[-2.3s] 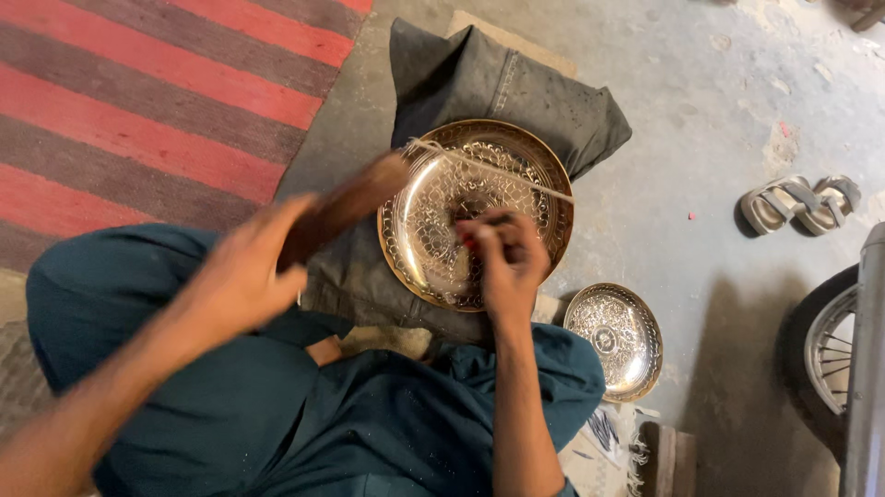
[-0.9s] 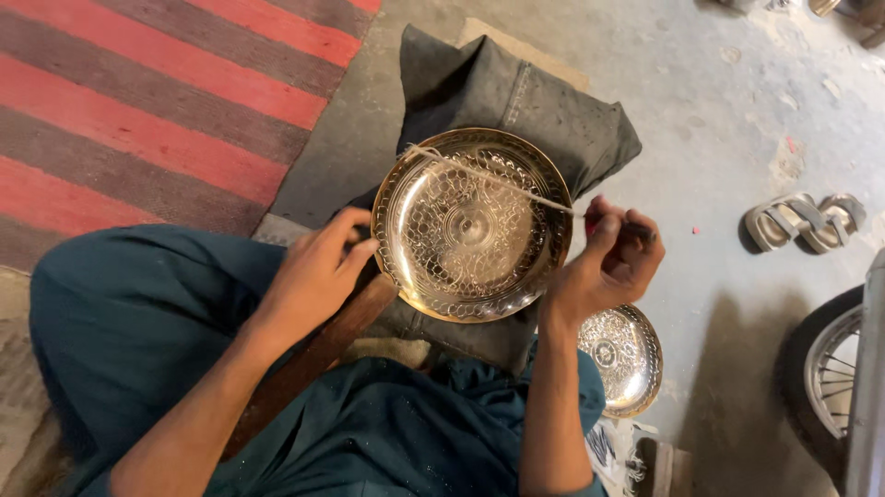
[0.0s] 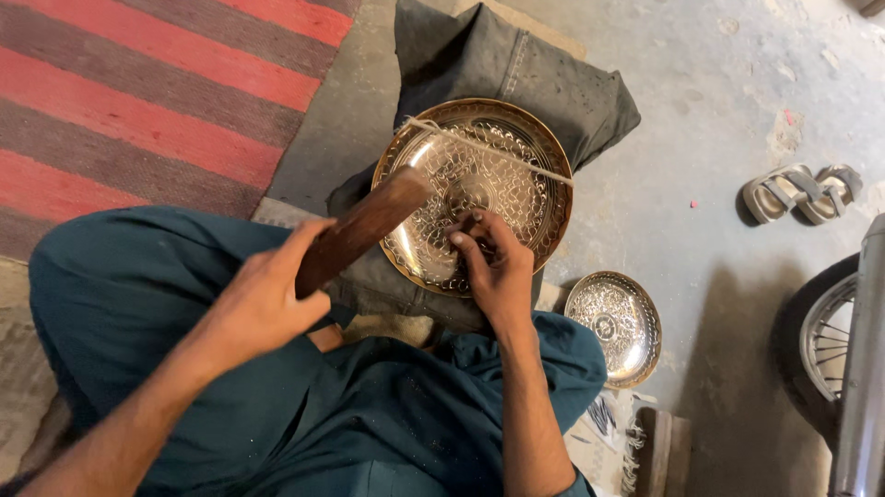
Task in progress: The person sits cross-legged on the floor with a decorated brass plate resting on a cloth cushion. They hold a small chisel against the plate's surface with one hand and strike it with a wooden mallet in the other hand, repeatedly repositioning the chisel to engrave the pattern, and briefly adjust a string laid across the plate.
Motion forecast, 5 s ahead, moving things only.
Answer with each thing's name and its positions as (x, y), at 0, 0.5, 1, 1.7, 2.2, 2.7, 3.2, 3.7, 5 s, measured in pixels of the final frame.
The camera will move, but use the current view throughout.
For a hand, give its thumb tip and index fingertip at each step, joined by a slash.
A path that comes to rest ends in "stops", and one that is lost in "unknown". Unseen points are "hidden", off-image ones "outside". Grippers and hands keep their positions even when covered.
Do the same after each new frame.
wooden stick mallet: (346, 237) (345, 209) (346, 205) (365, 197) (347, 204) (366, 192) (357, 191) (371, 186) (318, 375)
small metal chisel: (469, 224) (468, 224) (466, 231) (466, 223) (466, 227) (463, 223) (471, 226) (475, 230) (582, 261)
left hand: (324, 292)/(332, 221) (326, 234)/(365, 165) (337, 214)/(382, 166) (337, 222)/(381, 165) (334, 216)/(378, 161) (336, 218)/(375, 152) (321, 227)/(354, 161) (339, 219)/(388, 145) (332, 315)/(316, 284)
right hand: (457, 237)/(462, 214) (457, 238)/(464, 212) (456, 240)/(461, 213) (455, 237)/(462, 211) (455, 239)/(462, 210) (455, 237)/(460, 210) (460, 238)/(465, 216) (460, 243)/(473, 221) (573, 255)/(584, 251)

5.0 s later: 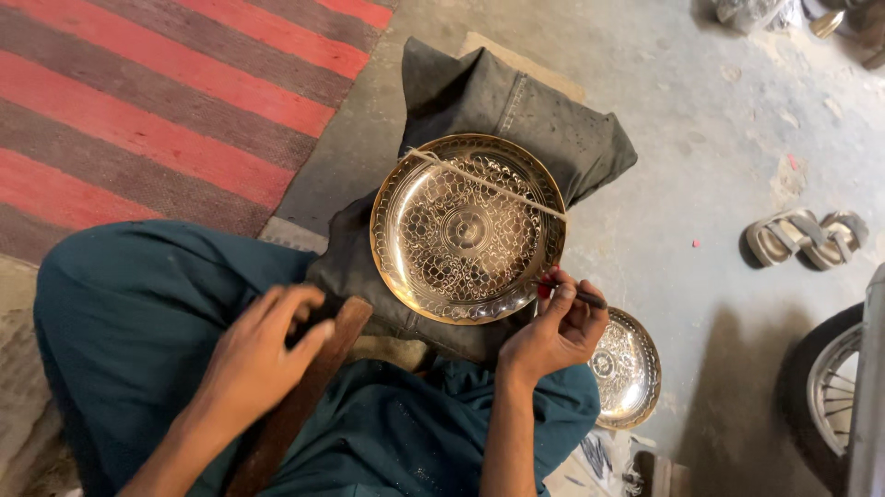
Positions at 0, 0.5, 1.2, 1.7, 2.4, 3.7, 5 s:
wooden stick mallet: (301, 398) (301, 398) (301, 398) (301, 398) (321, 353) (337, 272) (326, 257)
small metal chisel: (578, 294) (564, 291) (562, 292) (560, 291) (481, 236) (427, 215) (428, 218)
left hand: (326, 334)/(314, 302) (379, 253)/(373, 234) (383, 250)/(376, 224) (394, 221)/(390, 185) (343, 340)/(329, 309) (341, 315)/(323, 241) (329, 278)/(328, 215)
right hand: (569, 287)/(580, 284) (555, 287)/(566, 281) (554, 287)/(567, 280) (554, 287)/(566, 279) (478, 250)/(476, 224) (432, 237)/(425, 224) (432, 237)/(432, 224)

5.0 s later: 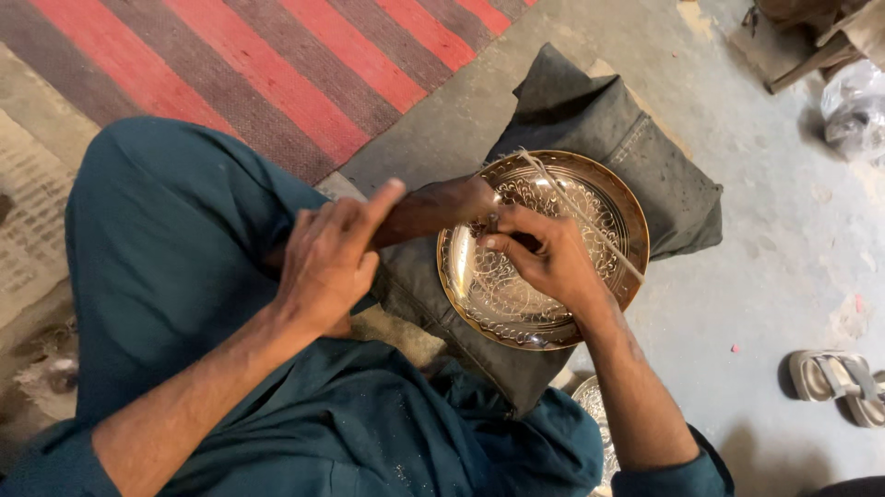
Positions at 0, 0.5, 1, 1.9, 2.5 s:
wooden stick mallet: (387, 224) (394, 217) (382, 224) (394, 219) (378, 207)
small metal chisel: (489, 224) (489, 220) (489, 222) (492, 224) (521, 223)
left hand: (371, 247)/(398, 185) (376, 253)/(391, 180) (367, 248)/(395, 185) (375, 270)/(383, 182) (357, 238)/(396, 171)
right hand: (486, 244)/(491, 232) (488, 242)/(492, 227) (485, 243)/(487, 231) (489, 245)/(491, 212) (514, 231)/(515, 223)

